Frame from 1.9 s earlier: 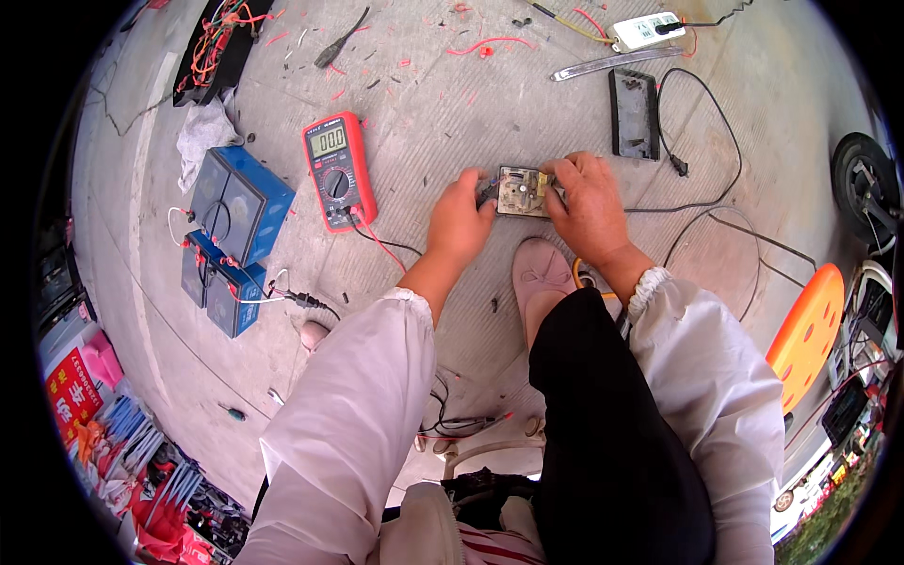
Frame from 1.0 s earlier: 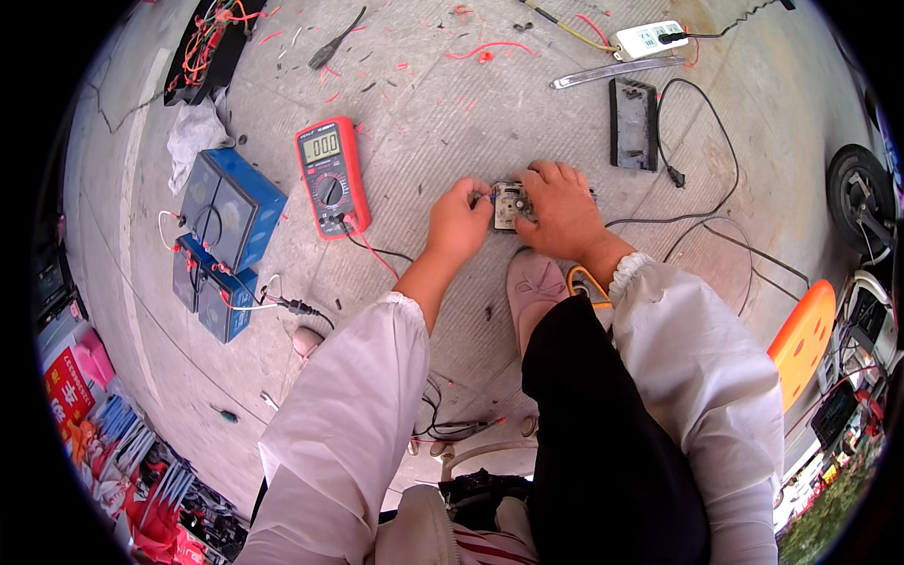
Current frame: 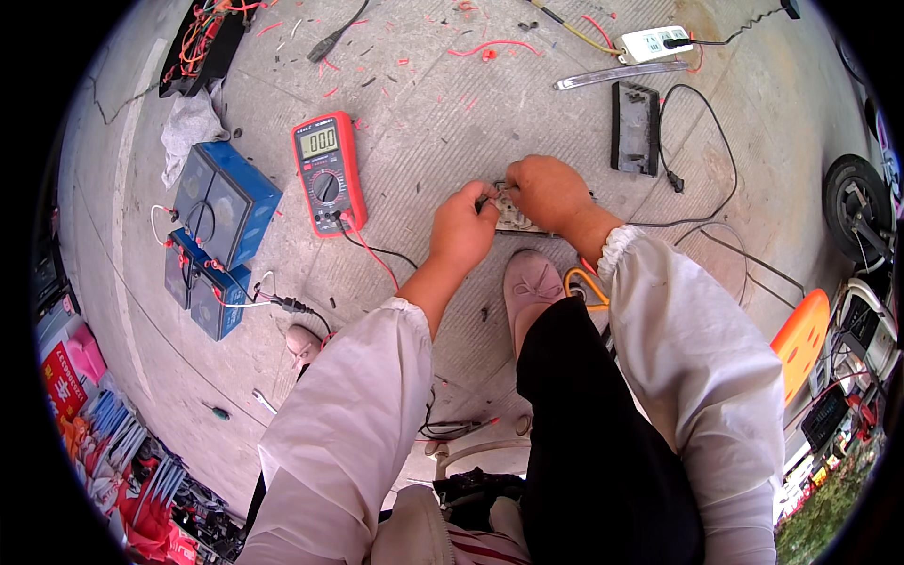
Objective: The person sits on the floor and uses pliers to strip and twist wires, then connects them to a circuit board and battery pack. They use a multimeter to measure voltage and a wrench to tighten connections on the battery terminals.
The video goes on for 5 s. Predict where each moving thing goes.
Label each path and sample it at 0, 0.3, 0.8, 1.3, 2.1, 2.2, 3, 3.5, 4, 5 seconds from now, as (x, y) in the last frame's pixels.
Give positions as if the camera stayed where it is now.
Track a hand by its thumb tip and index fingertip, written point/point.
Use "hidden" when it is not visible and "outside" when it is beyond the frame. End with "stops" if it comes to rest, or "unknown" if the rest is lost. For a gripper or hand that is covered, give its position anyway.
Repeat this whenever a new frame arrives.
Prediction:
black charger output cable: (482, 203) (481, 204) (484, 203) (485, 200) (490, 192) (488, 192) (477, 198) (476, 234) (476, 247) (418, 273)
left hand: (492, 205)/(492, 197) (493, 205)/(492, 198) (495, 200)/(494, 198) (488, 201)/(491, 194) (496, 194)/(491, 194) (494, 193)/(488, 194) (481, 193)/(479, 197) (478, 192)/(476, 190) (473, 204)/(474, 206) (396, 393)/(396, 400)
right hand: (515, 193)/(520, 187) (520, 194)/(519, 188) (519, 192)/(513, 184) (516, 194)/(513, 188) (507, 191)/(511, 186) (507, 191)/(510, 186) (511, 178)/(512, 171) (511, 178)/(512, 172) (513, 177)/(525, 171) (612, 285)/(603, 275)

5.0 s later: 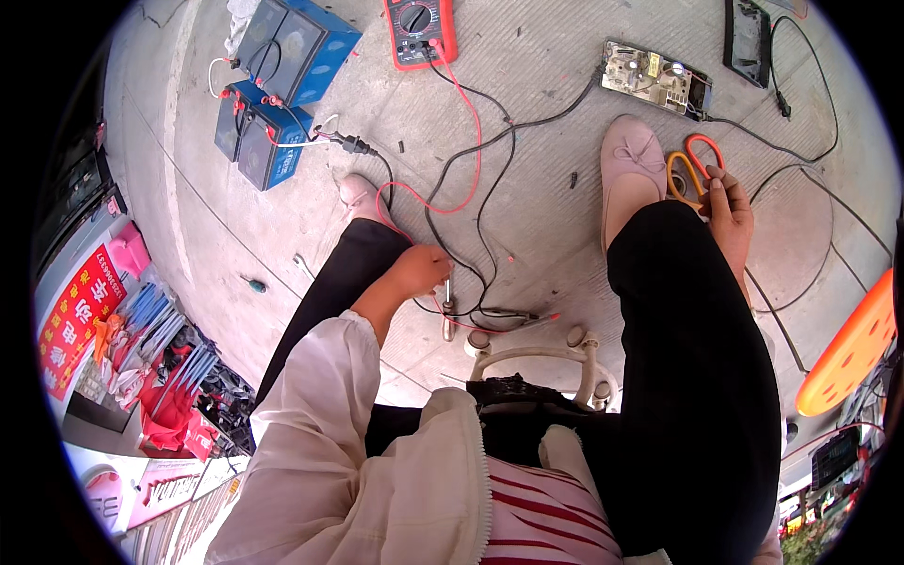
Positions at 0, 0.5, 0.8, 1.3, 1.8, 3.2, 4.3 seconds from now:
orange-handled scissors: (699, 175) (697, 180) (706, 188) (703, 179) (733, 216) hidden hidden
left hand: (452, 265)/(449, 275) (462, 294)/(452, 290) (461, 285)/(455, 284) (451, 261)/(442, 260) (449, 251)/(445, 253) (335, 448)/(344, 443) (362, 320)/(359, 313)
right hand: (717, 180)/(707, 169) (710, 200)/(703, 193) (698, 224)/(692, 217) (697, 198)/(710, 180) (718, 218)/(731, 220) (697, 312)/(702, 301) unknown

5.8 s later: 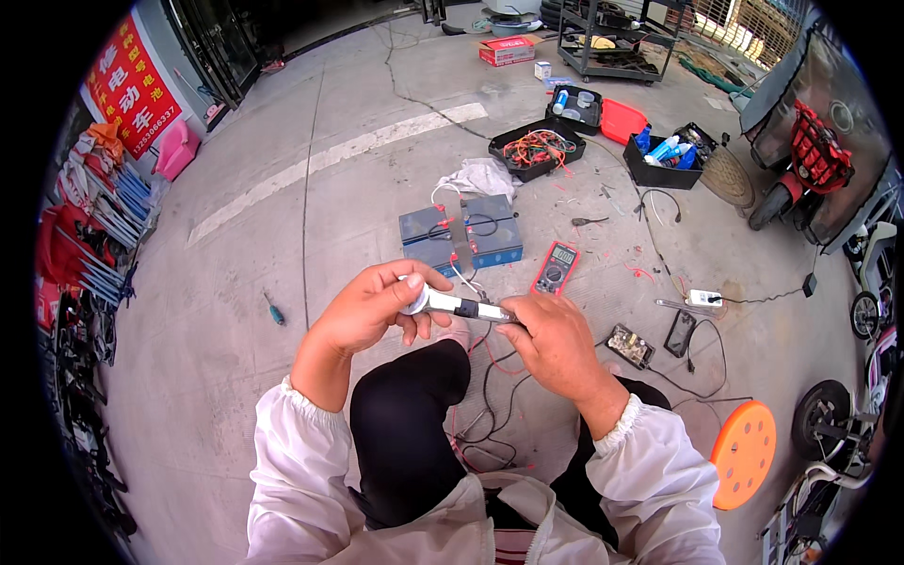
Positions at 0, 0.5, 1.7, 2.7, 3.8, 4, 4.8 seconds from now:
silver open-end wrench: (463, 307) (523, 244) (553, 258) (551, 276) (545, 268) stops
strip of black electrical tape: (468, 308) (522, 244) (545, 270) stops
left hand: (420, 273)/(445, 288) (557, 257)/(575, 257) (580, 291)/(587, 279) (577, 284)/(568, 256) (553, 269)/(550, 268) (555, 271)/(553, 271) (560, 270)/(557, 261)
right hand: (505, 329)/(508, 306) (557, 296)/(560, 294) (582, 281)/(592, 277) (581, 288)/(562, 290) (564, 287)/(557, 255) (562, 290)/(548, 264) (568, 284)/(570, 245)

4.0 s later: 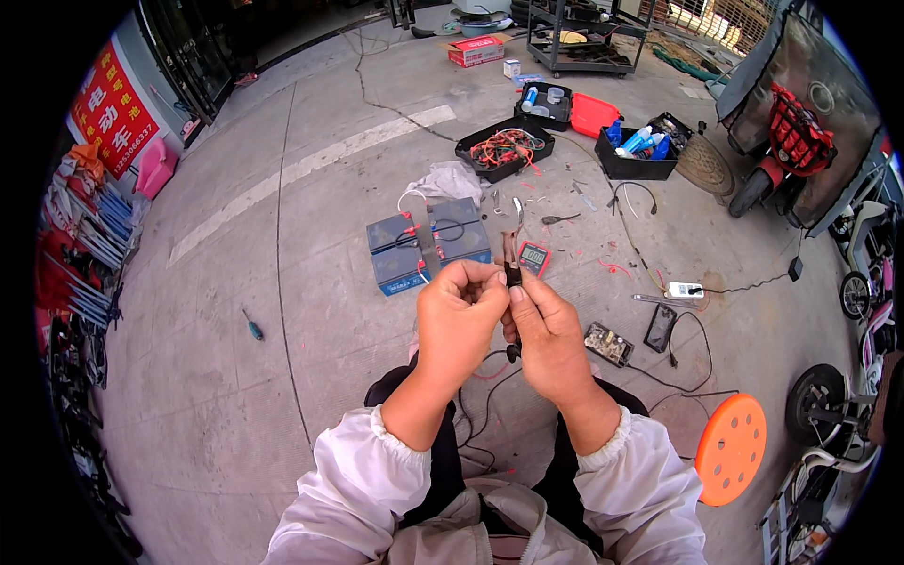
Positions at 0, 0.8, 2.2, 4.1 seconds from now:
silver open-end wrench: (513, 274) (516, 270) (514, 265) (546, 297)
left hand: (503, 277)/(502, 277) (509, 276)/(506, 267) (492, 265)/(491, 261) (476, 296)/(467, 298)
right hand: (512, 297)/(497, 270) (517, 290)/(518, 250) (523, 289)/(520, 257) (535, 321)/(535, 320)

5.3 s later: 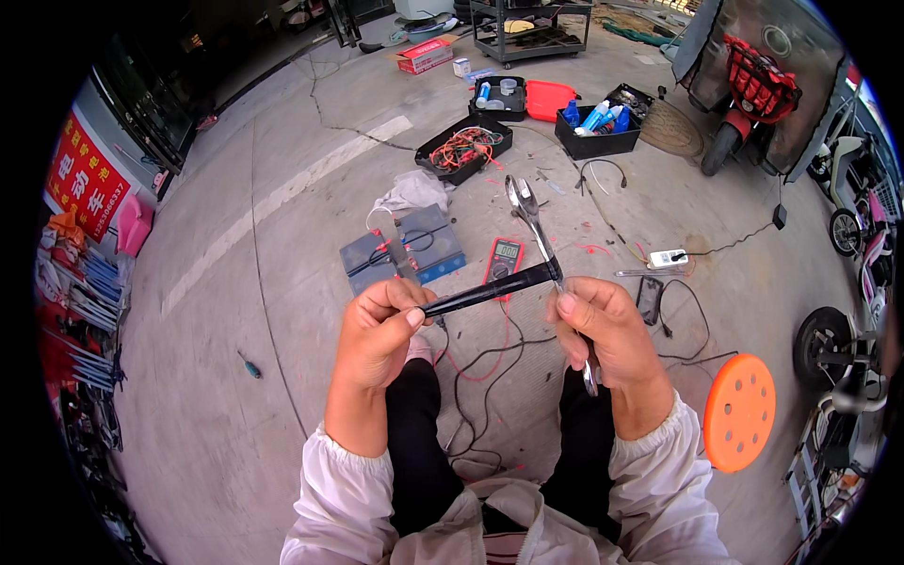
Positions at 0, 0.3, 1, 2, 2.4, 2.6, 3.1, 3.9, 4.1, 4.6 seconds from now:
orange-handled scissors: hidden hidden (672, 405) (633, 415) (634, 452) (637, 456) (718, 446) (739, 401) (744, 392) (732, 426)
silver open-end wrench: (557, 277) (641, 302) (732, 403) (726, 393) stops
strip of black electrical tape: (487, 291) (607, 298) (719, 391) (713, 390) (710, 391) (704, 392) (701, 392) (707, 383) stops
left hand: (420, 314)/(410, 318) (561, 310)/(556, 311) (706, 381)/(701, 383) (696, 377)/(693, 379) (694, 381)/(691, 383) (688, 382)/(686, 384) (685, 384)/(683, 385) (694, 372)/(692, 373) (696, 368)/(694, 369) (696, 378)/(693, 382)
right hand: (561, 297)/(550, 316) (639, 323)/(636, 324) (727, 417)/(735, 412) (627, 418)/(636, 408) (635, 460)/(628, 453) (626, 466)/(623, 466) (721, 452)/(703, 479) (733, 399)/(727, 435) (738, 390)/(730, 426) (745, 431)/(717, 465)

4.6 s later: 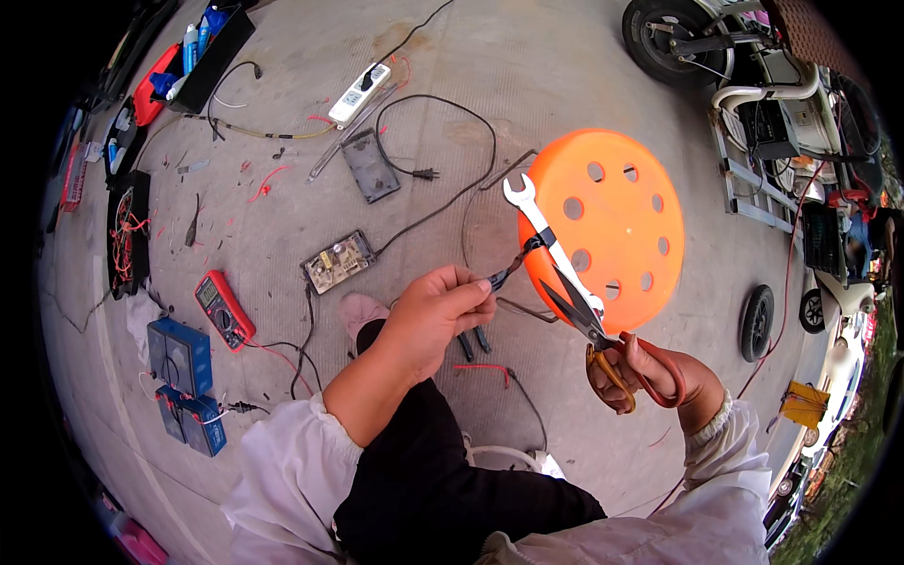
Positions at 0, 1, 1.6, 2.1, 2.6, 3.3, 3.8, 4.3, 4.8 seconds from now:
orange-handled scissors: (606, 343) (606, 302) (602, 297) (519, 394) hidden hidden hidden hidden (417, 394)
strip of black electrical tape: (516, 263) (499, 264) (428, 285) (297, 319) outside outside outside (267, 377) (386, 300)
black charger output cable: (307, 339) (307, 339) (307, 339) (307, 339) (307, 339) (307, 339) (307, 339) (307, 339) (330, 290)
left hand: (482, 281)/(486, 285) (460, 280)/(460, 279) (412, 281)/(413, 277) (281, 323)/(284, 317) outside outside outside (216, 399)/(214, 382) (329, 293)/(309, 285)
right hand: (640, 329)/(621, 388) (601, 271)/(587, 336) (589, 290)/(599, 334) (519, 404)/(531, 400) outside unknown

